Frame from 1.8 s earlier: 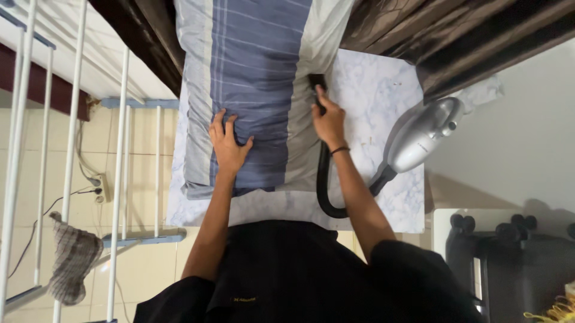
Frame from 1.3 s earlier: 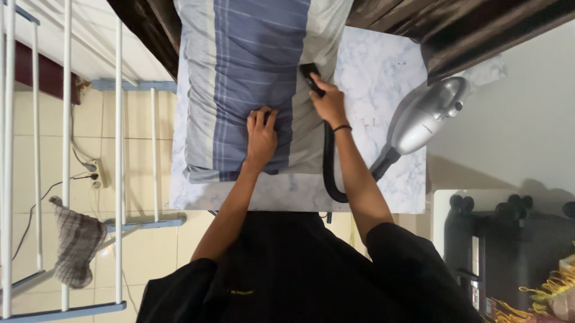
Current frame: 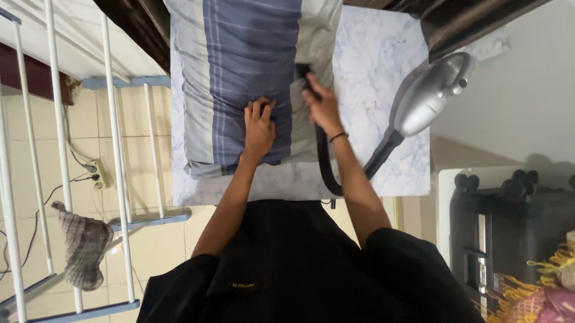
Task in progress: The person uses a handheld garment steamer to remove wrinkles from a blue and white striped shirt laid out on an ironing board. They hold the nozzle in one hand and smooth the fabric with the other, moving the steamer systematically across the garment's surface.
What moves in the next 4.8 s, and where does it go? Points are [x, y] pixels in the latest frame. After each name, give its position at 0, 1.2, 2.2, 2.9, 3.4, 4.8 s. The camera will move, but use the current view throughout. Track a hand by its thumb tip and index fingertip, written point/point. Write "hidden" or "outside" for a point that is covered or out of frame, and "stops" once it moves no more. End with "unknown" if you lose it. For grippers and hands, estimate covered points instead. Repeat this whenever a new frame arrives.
black hose with flat nozzle: [323, 153] [318, 167] [351, 154] [368, 126] [344, 127] [308, 119]
left hand: [269, 121]/[274, 101] [276, 118]/[282, 105] [305, 127]/[296, 104] [261, 121]/[252, 122] [251, 109]/[222, 111] [253, 112]/[216, 111]
right hand: [303, 94]/[305, 75] [298, 115]/[303, 95] [309, 104]/[305, 85] [319, 93]/[309, 80] [288, 101]/[280, 85] [250, 72]/[255, 83]

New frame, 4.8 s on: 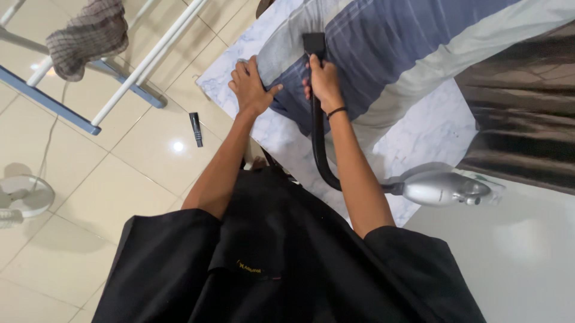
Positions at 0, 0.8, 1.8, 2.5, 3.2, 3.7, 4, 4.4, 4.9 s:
black hose with flat nozzle: [318, 139] [351, 147] [360, 90] [347, 138] [340, 100] [355, 82] [383, 63] [370, 66] [370, 81]
left hand: [281, 89]/[253, 57] [310, 65]/[304, 38] [325, 84]/[335, 29] [326, 85]/[328, 42] [309, 81]/[316, 47] [332, 44]/[342, 19] [330, 49]/[340, 19] [330, 40]/[340, 10] [328, 39]/[336, 10]
right hand: [312, 56]/[306, 69] [359, 61]/[349, 75] outside/[365, 3] [367, 51]/[355, 65] [372, 5]/[363, 21] outside outside outside outside

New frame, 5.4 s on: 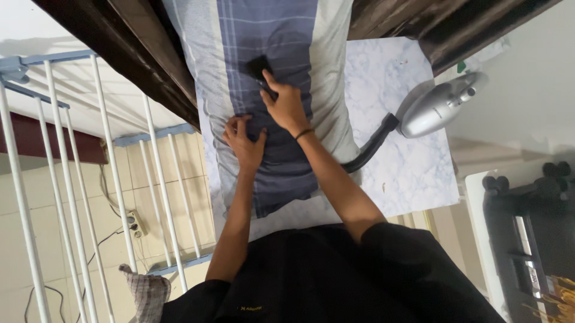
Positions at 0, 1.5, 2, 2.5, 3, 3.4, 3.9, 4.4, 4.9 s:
silver handheld vacuum body: [438, 106] [484, 85] [473, 85] [472, 89] [474, 89] [476, 86] [478, 83] [461, 88] [461, 88]
black hose with flat nozzle: [323, 161] [288, 155] [299, 161] [302, 164] [300, 165] [298, 163] [293, 170] [293, 169] [294, 177]
left hand: [264, 129]/[250, 116] [393, 133]/[390, 113] [406, 138]/[402, 116] [406, 136]/[405, 115] [411, 137]/[410, 116] [419, 133]/[413, 115] [419, 131]/[409, 115] [415, 134]/[406, 117] [411, 134]/[406, 119]
right hand: [261, 90]/[263, 65] [491, 70]/[510, 49] [482, 66]/[494, 53] [475, 74]/[488, 64] [472, 73]/[487, 67] [474, 71]/[489, 64] [484, 66]/[495, 51] [494, 46]/[506, 39] [497, 47]/[506, 41]

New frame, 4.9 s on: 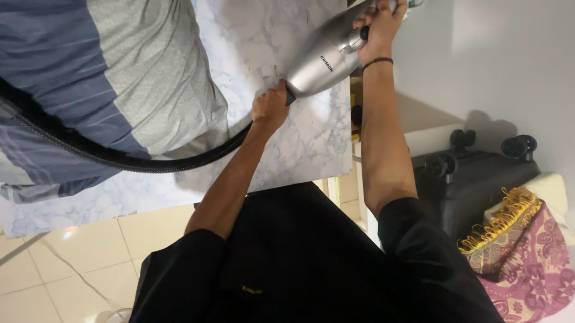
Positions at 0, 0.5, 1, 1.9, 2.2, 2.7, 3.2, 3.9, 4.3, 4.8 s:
silver handheld vacuum body: [334, 54] [336, 55] [332, 62] [339, 115] [333, 134] [330, 138] [340, 136] [323, 145] stops
black hose with flat nozzle: [121, 161] [125, 165] [137, 165] [111, 169] [101, 158] [124, 144] [124, 147] [103, 164] [19, 154] outside
left hand: [285, 106]/[280, 86] [287, 104]/[283, 89] [292, 111]/[282, 92] [275, 129]/[286, 114] [276, 131]/[287, 125] [275, 135]/[290, 122] [277, 136]/[294, 120] outside outside outside
right hand: [380, 1]/outside [381, 8]/outside [374, 19]/[390, 9] [389, 118]/[397, 113] [388, 148]/[389, 147] [388, 148]/[389, 148] [397, 153]/[399, 147] [174, 158]/[170, 152] outside outside

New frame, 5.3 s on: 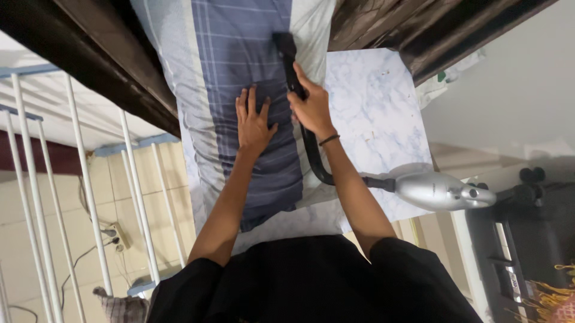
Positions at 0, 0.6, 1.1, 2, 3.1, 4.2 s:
black hose with flat nozzle: [311, 151] [305, 140] [303, 148] [297, 155] [313, 144] [278, 133]
right hand: [291, 96]/[294, 63] [272, 78]/[276, 48] [250, 96]/[249, 65] [259, 96]/[257, 66] [317, 74]/[326, 51] [229, 69]/[226, 37]

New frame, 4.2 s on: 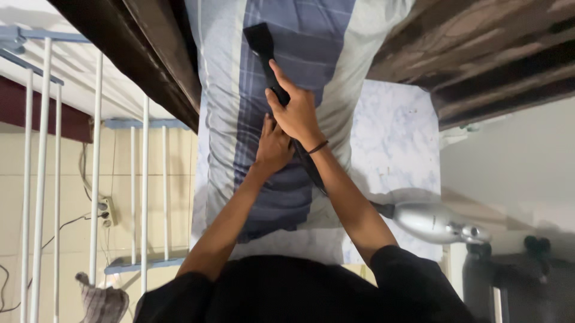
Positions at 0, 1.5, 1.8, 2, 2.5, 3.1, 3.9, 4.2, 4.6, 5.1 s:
blue and grey striped pillow: [283, 99] [265, 72] [256, 35] [254, 16] [264, 103] [289, 129] stops
black hose with flat nozzle: [305, 161] [289, 158] [292, 170] [299, 171] [311, 208] [315, 236] [337, 236] [340, 235] [332, 254] [333, 251]
black brush attachment: hidden hidden hidden hidden [285, 139] [287, 144] [312, 164] [308, 167] [301, 156] [307, 144]
left hand: [292, 143]/[294, 124] [216, 48]/[208, 22] [200, 19]/outside outside [214, 81]/[188, 71] [299, 155]/[297, 137] [303, 170]/[284, 158] [299, 182]/[287, 156] [304, 158]/[289, 137] [300, 141]/[292, 126]
right hand: [269, 88]/[274, 56] [268, 103]/[276, 80] [298, 122]/[318, 96] [301, 121]/[321, 94] [298, 148]/[305, 122] [312, 182]/[329, 159] [335, 173]/[340, 153] [340, 171]/[337, 154] [360, 175]/[349, 162] [341, 155]/[334, 162]

